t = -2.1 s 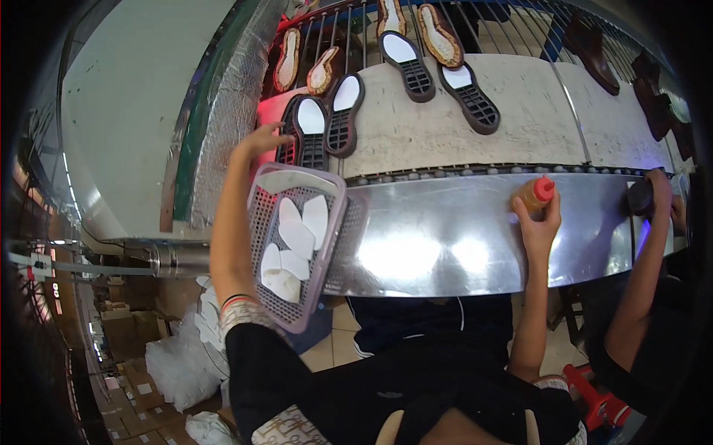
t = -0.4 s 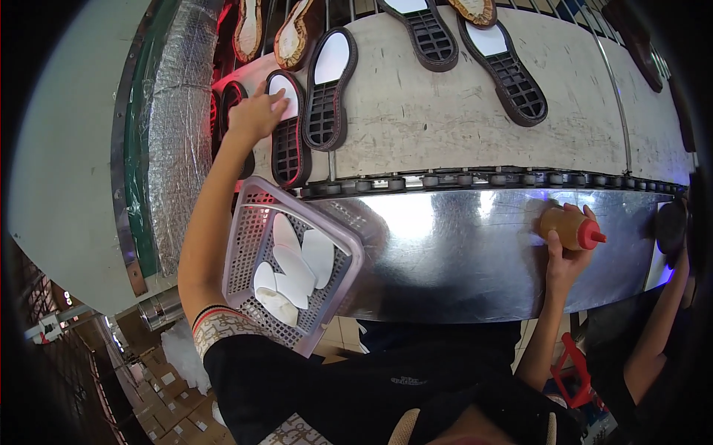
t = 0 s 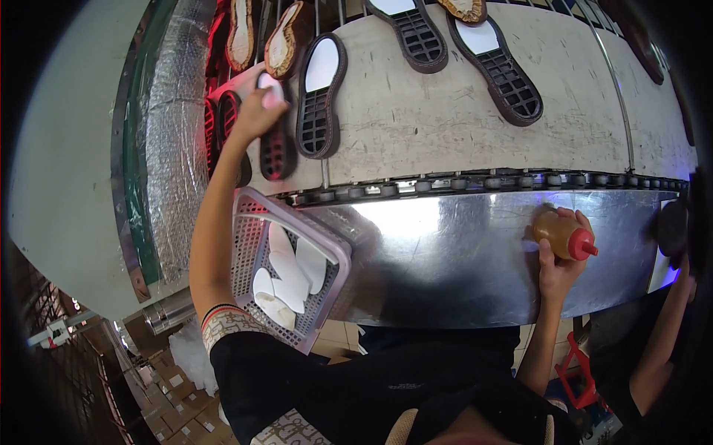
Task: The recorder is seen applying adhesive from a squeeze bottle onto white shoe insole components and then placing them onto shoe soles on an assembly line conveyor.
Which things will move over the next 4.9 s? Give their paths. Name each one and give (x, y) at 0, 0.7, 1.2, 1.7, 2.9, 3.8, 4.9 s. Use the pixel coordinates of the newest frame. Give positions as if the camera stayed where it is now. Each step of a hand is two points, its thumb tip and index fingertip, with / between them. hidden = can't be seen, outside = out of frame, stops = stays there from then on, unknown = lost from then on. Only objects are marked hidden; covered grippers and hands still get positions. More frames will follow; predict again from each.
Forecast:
glue squeeze bottle with red cap: (563, 236) (553, 215) (563, 192) (560, 188) (568, 197) (529, 308) (489, 316)
black rubber shoe sole: (232, 131) (227, 132) (348, 272) (429, 387) stops
black sole with white pad: (274, 125) (249, 106) stops
white insole pad: hidden hidden hidden (272, 245) (408, 286) (435, 263) (414, 331)
left hand: (281, 102)/(259, 87) (257, 131)/(245, 117) (377, 226)/(375, 179) (285, 250)/(265, 245) (404, 278)/(394, 268) (425, 255)/(456, 223) (373, 324)/(427, 302)
right hand: (541, 240)/(576, 211) (535, 223)/(561, 202) (543, 197)/(565, 175) (542, 198)/(567, 171) (542, 206)/(568, 181) (527, 324)/(548, 285) (505, 346)/(502, 292)

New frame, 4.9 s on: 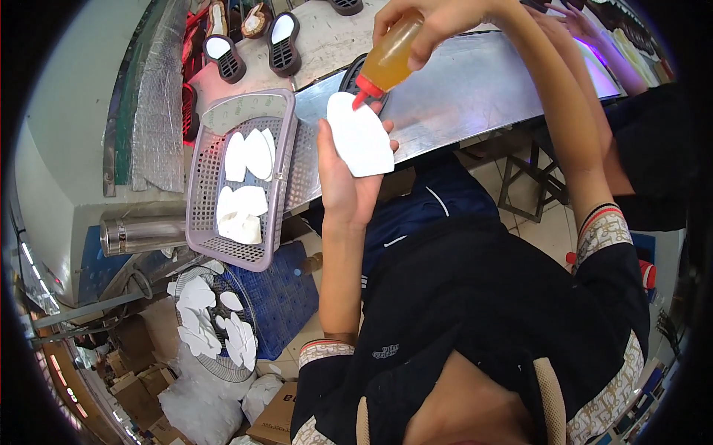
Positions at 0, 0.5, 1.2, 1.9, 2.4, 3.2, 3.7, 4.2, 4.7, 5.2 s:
glue squeeze bottle with red cap: (390, 58) (438, 72) (455, 82) (474, 64) (470, 69) (457, 69) (474, 78) (485, 81) (493, 93) (497, 99)
black rubber shoe sole: (361, 87) (361, 87) (361, 87) (361, 87) (361, 87) (355, 118) (363, 123) (262, 16) (238, 52) (238, 52)
black sole with white pad: (224, 58) (224, 58) (224, 58) (224, 58) (224, 58) (224, 58) (224, 58) (224, 58) (228, 101) (201, 104)
white insole pad: (360, 135) (341, 108) (356, 89) (358, 89) (361, 91) (358, 87) (378, 94) outside (231, 43) (231, 43)
left hand: (317, 122)/(356, 100) (354, 94)/(329, 82) (364, 96)/(353, 73) (350, 112)/(353, 84) (354, 102)/(361, 84) (358, 108)/(363, 80) (378, 109)/(372, 85) outside (238, 95)/(227, 84) (215, 77)/(190, 67)
right hand: (417, 66)/(392, 49) (438, 85)/(436, 67) (454, 100)/(459, 78) (448, 70)/(469, 53) (445, 79)/(462, 63) (438, 81)/(458, 63) (454, 83)/(472, 72) (465, 86)/(483, 76) (470, 97)/(487, 85) (474, 107)/(487, 93)

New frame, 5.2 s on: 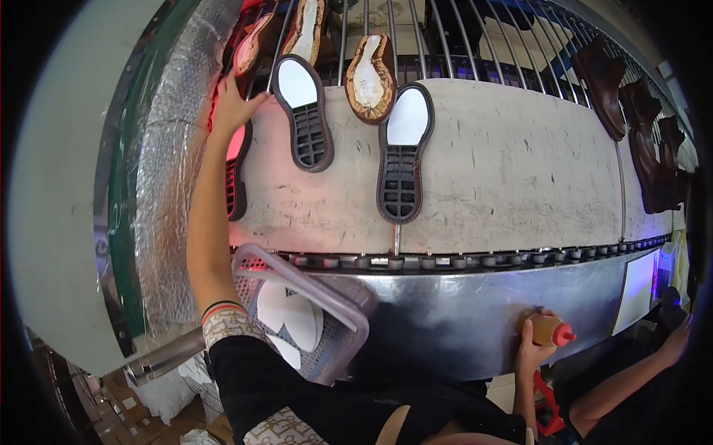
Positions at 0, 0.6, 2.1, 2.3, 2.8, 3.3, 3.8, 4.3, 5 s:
glue squeeze bottle with red cap: (549, 332) (542, 336) (482, 246) (479, 253) (474, 256) (472, 254) (472, 258) (470, 257) (465, 261)
left hand: (263, 102)/(233, 71) (257, 90)/(217, 71) (494, 296)/(496, 262) (494, 303)/(497, 273) (486, 299)/(492, 267) (481, 292)/(486, 259) (476, 301)/(488, 265) (474, 303)/(485, 266) (470, 305)/(478, 270)
right hand: (527, 324)/(547, 315) (520, 329)/(546, 316) (484, 305)/(499, 286) (486, 305)/(501, 286) (483, 303)/(495, 289) (483, 303)/(493, 288) stops

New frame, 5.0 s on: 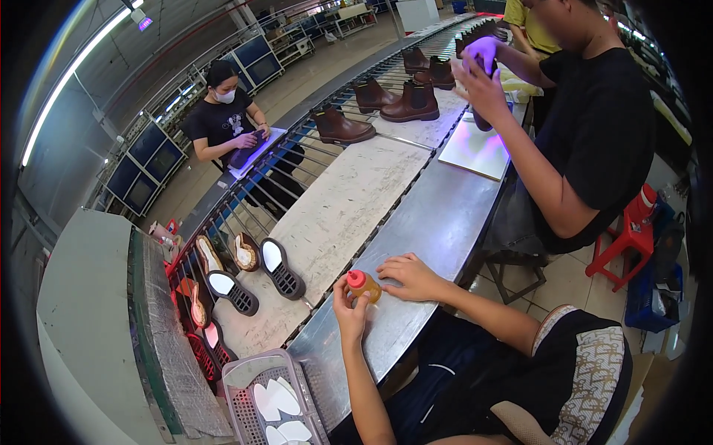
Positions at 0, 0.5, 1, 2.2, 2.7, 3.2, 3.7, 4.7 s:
left hand: (368, 292)/(350, 275) (367, 294)/(348, 277) (365, 296)/(346, 280) (363, 291)/(344, 280) (344, 293)/(345, 282) (319, 301)/(341, 289) (339, 292)/(343, 283) (371, 282)/(344, 277)
right hand: (386, 290)/(383, 278) (385, 290)/(382, 280) (383, 295)/(380, 282) (383, 293)/(379, 282) (382, 293)/(380, 282) (380, 293)/(377, 284) (383, 287)/(379, 277) (393, 275)/(389, 266)

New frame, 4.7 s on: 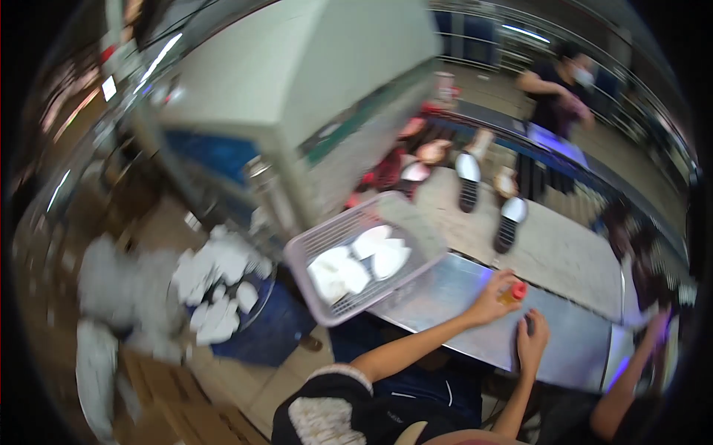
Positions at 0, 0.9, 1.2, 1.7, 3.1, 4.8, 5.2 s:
glue squeeze bottle with red cap: (513, 294) (501, 305) (505, 305) (505, 305) hidden hidden hidden
left hand: (514, 307)/(513, 281) (500, 305)/(499, 292) (486, 294)/(499, 291) (470, 282)/(487, 281) (490, 278)/(488, 257) (494, 285)/(486, 263) (484, 283)/(480, 258)
right hand: (519, 322)/(525, 316) (508, 323)/(515, 317) (506, 319)/(513, 315) (499, 313)/(506, 309) (498, 307)/(506, 304) stops

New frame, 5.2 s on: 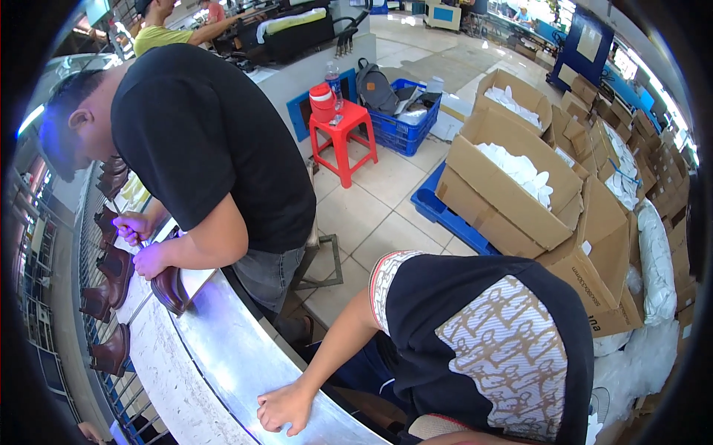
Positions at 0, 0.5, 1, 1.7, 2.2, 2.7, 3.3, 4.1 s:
glue squeeze bottle with red cap: hidden hidden outside outside outside outside outside (295, 444)
left hand: outside outside outside outside outside outside outside (289, 443)/outside
right hand: (296, 436)/(285, 430) (298, 433)/(286, 427) (300, 434)/(286, 429) (299, 434)/(286, 429) (300, 434)/(287, 429) (301, 435)/(287, 430) (297, 434)/(285, 429) (285, 423)/(272, 418)

